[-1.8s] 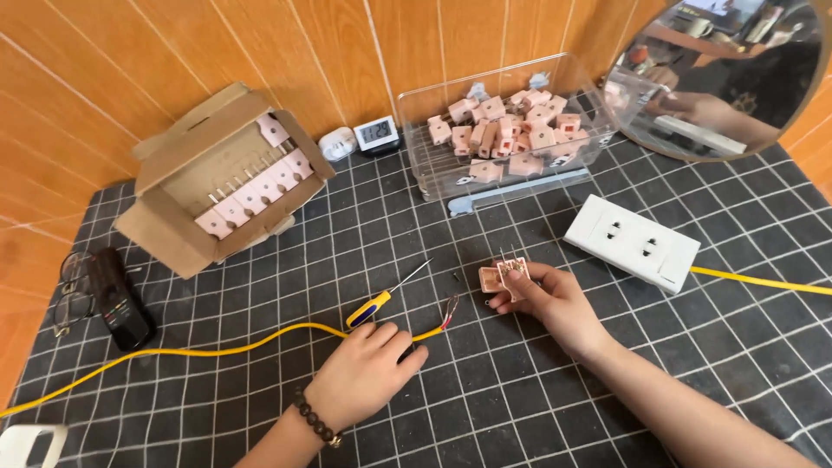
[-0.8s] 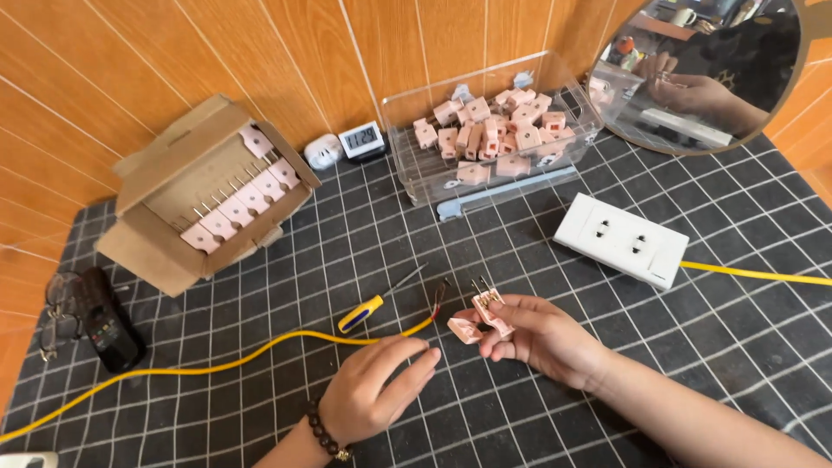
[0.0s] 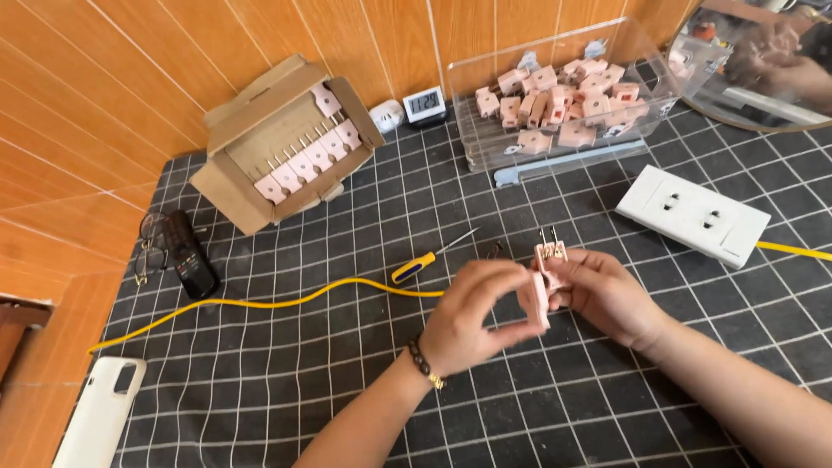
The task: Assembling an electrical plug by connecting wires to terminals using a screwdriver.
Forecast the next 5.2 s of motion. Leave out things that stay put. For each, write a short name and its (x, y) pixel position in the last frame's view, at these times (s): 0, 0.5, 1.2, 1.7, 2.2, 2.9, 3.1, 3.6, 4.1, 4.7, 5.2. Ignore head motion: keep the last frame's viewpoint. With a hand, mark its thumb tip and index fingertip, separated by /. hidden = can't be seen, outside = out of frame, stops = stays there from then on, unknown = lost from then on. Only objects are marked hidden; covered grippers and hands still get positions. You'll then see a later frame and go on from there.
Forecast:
pink electrical plug: (553, 264) (535, 283) (531, 277) (518, 270) (532, 289) (559, 246) (553, 250) (535, 260) (518, 280) (514, 284) (496, 275)
pink plug cover half: (534, 300) (513, 285) hidden hidden hidden hidden hidden hidden hidden hidden hidden
left hand: (543, 325)/(530, 275) (520, 308)/(508, 263) (536, 322)/(526, 272) (482, 284)/(486, 272) (482, 280)/(492, 264) (502, 294)/(499, 279) (503, 294)/(499, 290) (507, 295)/(505, 291) (511, 290)/(512, 288) (511, 295)/(505, 263) (498, 285)/(491, 264)
right hand: (550, 261)/(531, 268) (553, 266)/(518, 267) (531, 299)/(511, 273) (518, 280)/(507, 264) (532, 294)/(516, 291) (558, 253)/(542, 251) (554, 257)/(543, 254) (528, 283)/(523, 261) (515, 306)/(506, 280) (524, 311)/(517, 274) (537, 294)/(529, 286)

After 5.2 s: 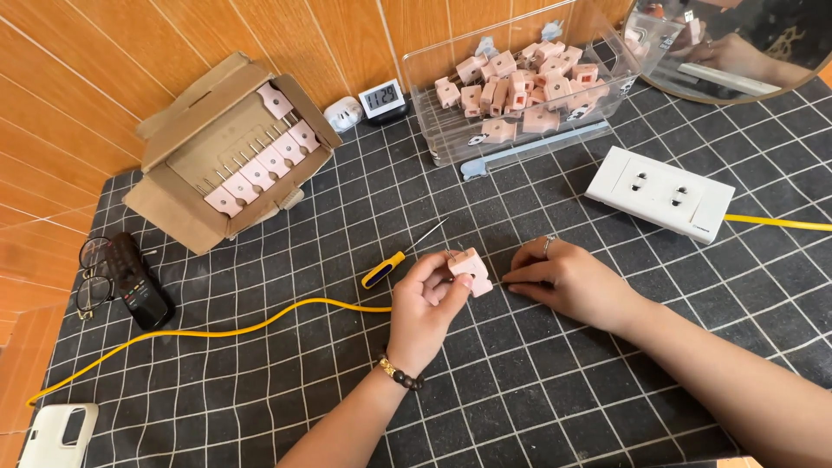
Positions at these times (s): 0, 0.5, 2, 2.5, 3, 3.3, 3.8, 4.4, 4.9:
pink electrical plug: (469, 270) (483, 281) (527, 233) (543, 216) (536, 220) (533, 223) (530, 224) stops
yellow and blue screwdriver: (395, 260) (395, 260) (401, 258) (450, 269) (458, 282) (457, 280) (459, 279) (456, 269) (452, 274)
left hand: (472, 281)/(463, 259) (483, 289)/(474, 266) (402, 274)/(402, 244) (456, 278)/(452, 260) (461, 290)/(462, 273) (456, 285)/(461, 272) (461, 286)/(464, 271) (446, 278)/(462, 269) (445, 276)/(454, 262)
right hand: (514, 286)/(505, 278) (517, 262)/(514, 256) (531, 250)/(522, 237) (546, 233)/(540, 218) (540, 241)/(536, 221) (536, 244)/(534, 225) (534, 248)/(538, 227) stops

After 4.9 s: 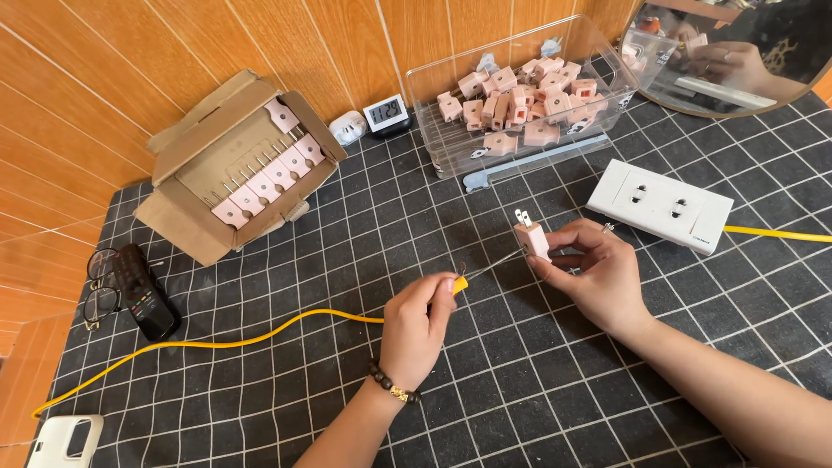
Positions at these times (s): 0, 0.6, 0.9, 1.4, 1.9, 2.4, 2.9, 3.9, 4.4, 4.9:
pink electrical plug: (532, 241) (531, 241) (530, 241) (528, 243) (526, 243) (529, 240) (544, 224) (529, 240) (539, 236) (536, 232)
yellow and blue screwdriver: (458, 285) (456, 281) (456, 282) (452, 282) (455, 281) (458, 283) (457, 283) (472, 295) stops
left hand: (450, 286)/(458, 273) (452, 288)/(457, 272) (448, 288)/(456, 271) (442, 287)/(448, 265) (449, 289)/(456, 273) (455, 294)/(461, 275) (451, 292)/(457, 274) (472, 305)/(470, 284) (471, 306)/(481, 290) (463, 297)/(490, 286)
right hand: (535, 262)/(541, 244) (533, 265)/(539, 246) (534, 262)/(539, 246) (531, 266)/(535, 249) (531, 264)/(535, 249) (533, 260)/(536, 248) (547, 248)/(541, 223) (533, 264)/(533, 239) (540, 264)/(541, 231) (539, 261)/(541, 227)

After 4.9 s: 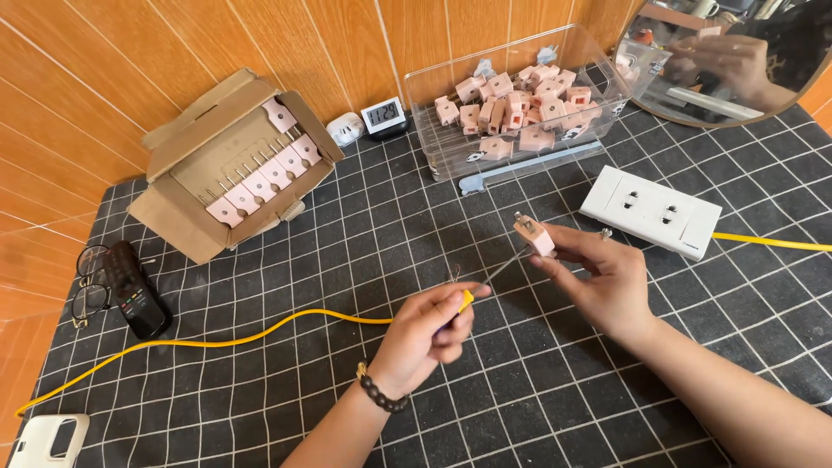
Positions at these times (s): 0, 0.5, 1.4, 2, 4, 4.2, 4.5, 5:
pink electrical plug: (533, 235) (523, 252) (506, 261) (472, 289) (262, 126) stops
left hand: (460, 298)/(487, 288) (473, 315)/(475, 301) (481, 300)/(471, 277) (474, 298)/(467, 284) (270, 150)/(248, 139) (371, 135)/(374, 111) (491, 108)/(494, 114) (539, 102)/(530, 118)
right hand: (535, 264)/(537, 230) (530, 275)/(527, 249) (509, 285)/(509, 263) (581, 267)/(562, 209) unknown

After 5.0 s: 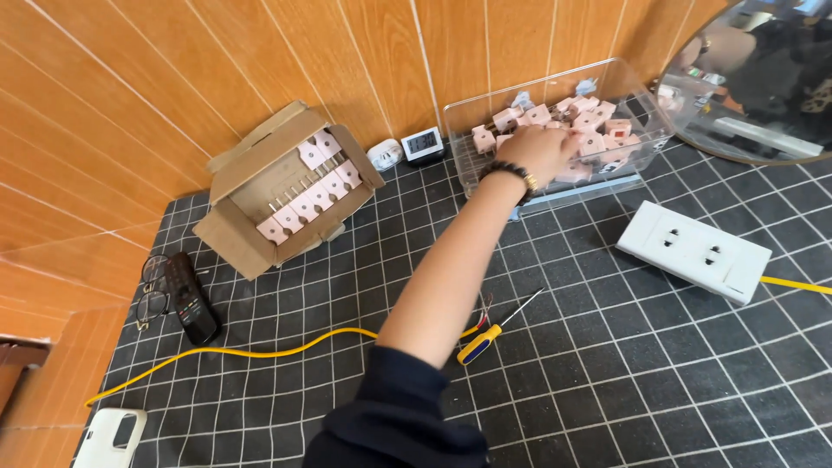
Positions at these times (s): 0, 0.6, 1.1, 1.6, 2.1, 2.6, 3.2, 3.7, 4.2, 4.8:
yellow and blue screwdriver: (491, 334) (477, 307) (466, 286) (483, 300) (477, 298) (476, 300) (479, 302) (482, 299) (476, 296) (477, 303)
pink electrical plug: hidden (531, 321) (551, 265) (553, 258) (557, 257) (553, 257) (556, 254) (560, 252) (554, 258) (551, 262)
left hand: (578, 139)/(568, 152) (543, 349)/(543, 315) (467, 303)/(472, 296) (484, 307)/(484, 287) (476, 307)/(485, 292) (472, 305)/(488, 294) (471, 296)/(483, 291) (485, 308)/(487, 281) (470, 299)/(480, 283) (471, 299)/(478, 292)

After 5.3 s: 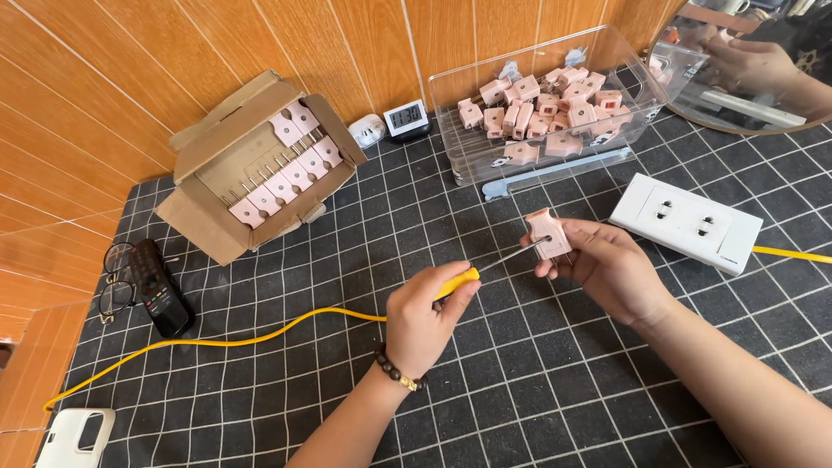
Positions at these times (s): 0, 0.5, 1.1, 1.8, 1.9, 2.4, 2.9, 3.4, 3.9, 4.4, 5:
left hand: (475, 280)/(469, 262) (477, 284)/(482, 270) (457, 272)/(465, 261) (462, 271)/(464, 244) (449, 269)/(459, 257) (468, 275)/(465, 244) (456, 271)/(462, 247) (456, 269)/(467, 262) (476, 276)/(474, 255) (461, 268)/(468, 258) (471, 277)/(466, 259)
right hand: (565, 224)/(532, 218) (573, 225)/(535, 215) (548, 240)/(539, 213) (548, 236)/(542, 214) (544, 240)/(537, 218) (544, 242)/(539, 222) (547, 244)/(539, 227) (548, 241)/(540, 223) (549, 242)/(542, 223) (546, 247)/(541, 229) (546, 250)/(541, 230)

